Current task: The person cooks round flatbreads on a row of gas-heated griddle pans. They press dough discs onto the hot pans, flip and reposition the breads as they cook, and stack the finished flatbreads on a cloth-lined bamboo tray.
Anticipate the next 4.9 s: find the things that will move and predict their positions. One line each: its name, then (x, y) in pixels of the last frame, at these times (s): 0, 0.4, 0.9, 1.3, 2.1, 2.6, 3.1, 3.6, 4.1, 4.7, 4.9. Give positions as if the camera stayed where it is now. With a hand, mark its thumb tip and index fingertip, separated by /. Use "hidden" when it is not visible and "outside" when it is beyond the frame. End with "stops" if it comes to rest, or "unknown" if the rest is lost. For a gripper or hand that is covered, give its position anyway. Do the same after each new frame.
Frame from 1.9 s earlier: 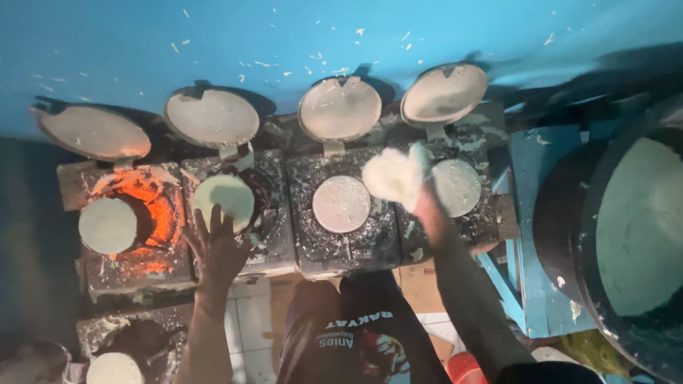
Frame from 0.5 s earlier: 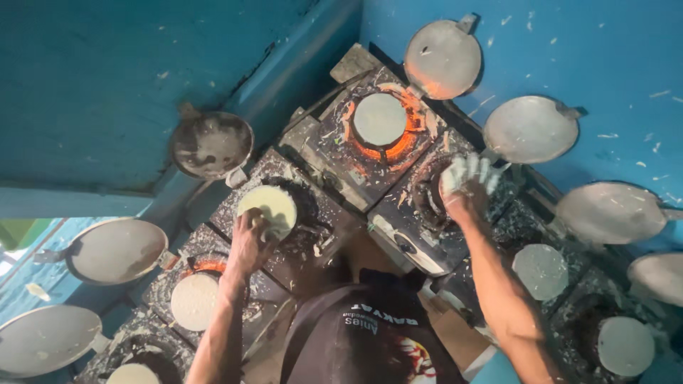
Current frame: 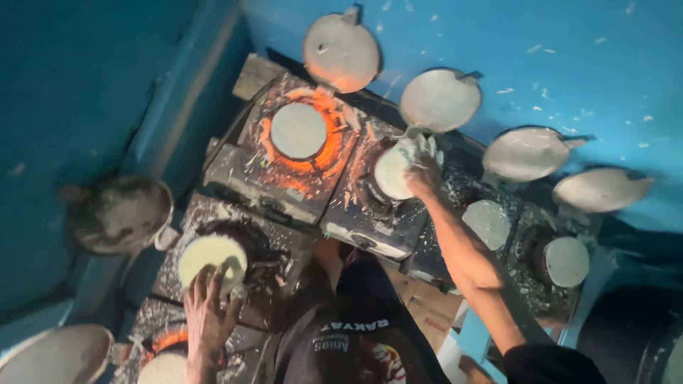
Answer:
sticky white dough lump: (408, 162) (406, 170) (398, 170) (447, 164) (416, 153) (293, 123) (300, 124) (293, 135) (352, 86) (349, 131) (311, 181)
stack of thin round flatbreads: (211, 266) (219, 256) (219, 256) (219, 256) (219, 256) (206, 263) (215, 262) (212, 265) (211, 266) (210, 263) (185, 267)
thin round flatbread: (299, 130) (299, 130) (291, 130) (293, 133) (198, 139) (205, 262) hidden hidden hidden hidden hidden
left hand: (240, 297)/(223, 265) (287, 218)/(286, 187) (308, 154)/(300, 114) (312, 167)/(292, 137) (185, 151)/(188, 143) (227, 287)/(223, 271) (256, 281)/(235, 269) (247, 295)/(226, 275) (243, 307)/(225, 280) (224, 293)/(223, 271) (187, 282)/(184, 272)
right hand: (399, 169)/(406, 159) (397, 175)/(398, 166) (389, 173)/(382, 167) (459, 150)/(437, 147) (433, 125)/(408, 125) (283, 145)/(284, 119) (292, 144)/(294, 131) (292, 136)/(296, 124) (344, 97)/(353, 91) (358, 101)/(333, 112) (316, 140)/(288, 152)

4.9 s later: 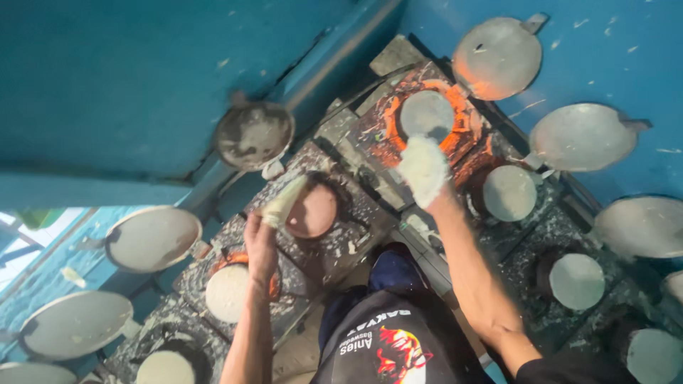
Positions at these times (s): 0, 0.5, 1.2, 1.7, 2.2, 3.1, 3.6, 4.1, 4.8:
sticky white dough lump: (424, 169) (310, 186) (305, 218) (316, 201) (357, 139) (289, 242) (239, 288) (259, 266) (253, 273)
stack of thin round flatbreads: (284, 202) (224, 289) (234, 286) (232, 288) (234, 289) (151, 309) (151, 383) (157, 381) (168, 374)
left hand: (277, 216)/(276, 206) (243, 312)/(240, 295) (263, 309)/(250, 293) (258, 316)/(248, 300) (257, 324)/(246, 303) (160, 314)/(154, 301) outside/(178, 383) outside/(184, 381) outside/(191, 377)
right hand: (446, 132)/(414, 133) (298, 198)/(290, 180) (290, 229)/(291, 198) (305, 200)/(310, 175) (346, 145)/(355, 125) (283, 231)/(271, 233) (236, 300)/(224, 280) (258, 289)/(252, 265) (244, 287)/(238, 269)

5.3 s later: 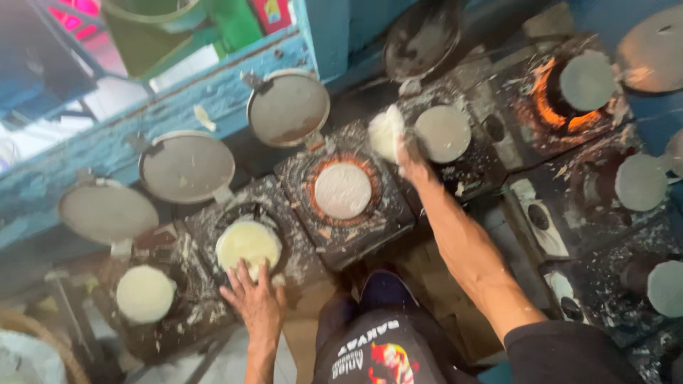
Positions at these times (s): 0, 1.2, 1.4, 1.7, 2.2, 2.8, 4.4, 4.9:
sticky white dough lump: (387, 134) (567, 375) outside outside outside outside (507, 354) (345, 259)
stack of thin round flatbreads: (249, 250) hidden hidden hidden hidden hidden (283, 302) (262, 254)
left hand: (281, 284)/(263, 260) outside outside outside outside outside (403, 322)/(413, 310) (273, 279)/(273, 254)
right hand: (381, 149)/(383, 131) outside/(575, 369) outside outside outside outside (536, 335)/(501, 321) (352, 222)/(322, 244)

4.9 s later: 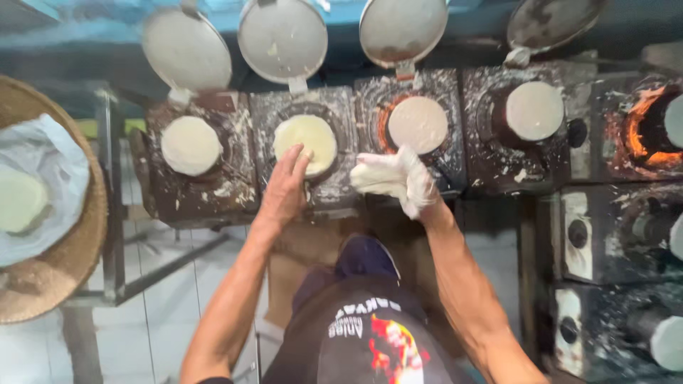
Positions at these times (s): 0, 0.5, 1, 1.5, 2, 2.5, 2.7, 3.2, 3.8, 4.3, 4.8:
sticky white dough lump: (392, 177) (387, 152) (374, 152) (314, 152) (308, 154) (338, 145) (316, 138) (379, 132) (305, 149) (267, 169) (273, 164)
stack of thin round flatbreads: (305, 145) (305, 144) (201, 116) (190, 145) (192, 143) (194, 149) (194, 149) (197, 150) (121, 150) (21, 200) outside
left hand: (299, 181)/(310, 155) (303, 177)/(304, 168) (203, 138)/(210, 126) (209, 184)/(206, 165) (221, 174)/(211, 158) (216, 193)/(207, 166) (212, 194)/(207, 166) (217, 186)/(212, 162) (108, 162)/(120, 152) outside outside
right hand: (417, 141)/(374, 154) (405, 122)/(375, 135) (378, 137)/(364, 125) (295, 163)/(297, 138) (292, 169)/(297, 143) (306, 150)/(320, 136) (310, 140)/(312, 120) (407, 108)/(379, 103) (311, 113)/(284, 124) (273, 133)/(250, 140) (278, 131)/(259, 136)

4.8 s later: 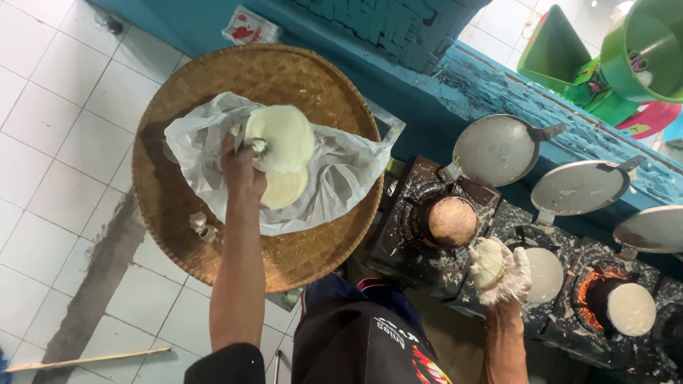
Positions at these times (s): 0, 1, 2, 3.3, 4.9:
sticky white dough lump: (496, 270) (460, 224) (434, 217) (464, 216) outside
left hand: (257, 149)/(241, 121) (269, 151)/(265, 122) (388, 246)/(393, 228) (391, 248)/(388, 219) outside
right hand: (522, 250)/(493, 238) (454, 220)/(447, 210) (423, 227)/(427, 219) (464, 216)/(455, 209) outside

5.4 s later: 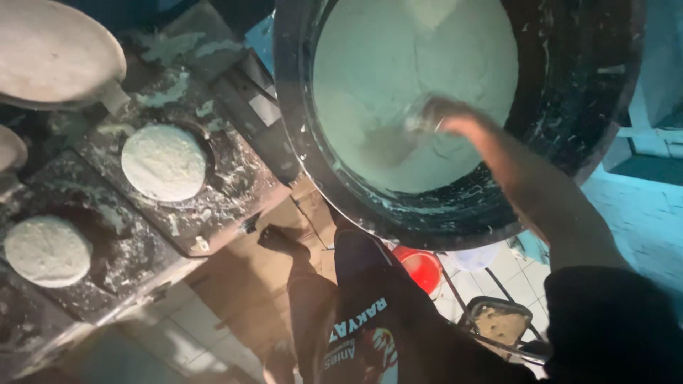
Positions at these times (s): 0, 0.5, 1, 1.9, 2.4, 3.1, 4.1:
sticky white dough lump: (422, 117) (422, 175) (649, 83) (451, 119) (194, 157) (191, 166) (221, 87)
thin round flatbread: (163, 162) (163, 162) (165, 165) (141, 161) (36, 253) (56, 255) (55, 256)
left hand: (310, 333)/(301, 316) (253, 314)/(245, 295) (212, 197)/(207, 154) (115, 171)/(120, 162) (49, 261)/(39, 251) (102, 288)/(84, 259) (88, 300)/(74, 264)
right hand: (411, 127)/(408, 112) (413, 173)/(414, 160) outside/(260, 366) (447, 110)/(455, 101) (201, 164)/(194, 148) (193, 199)/(186, 181) (227, 106)/(222, 85)

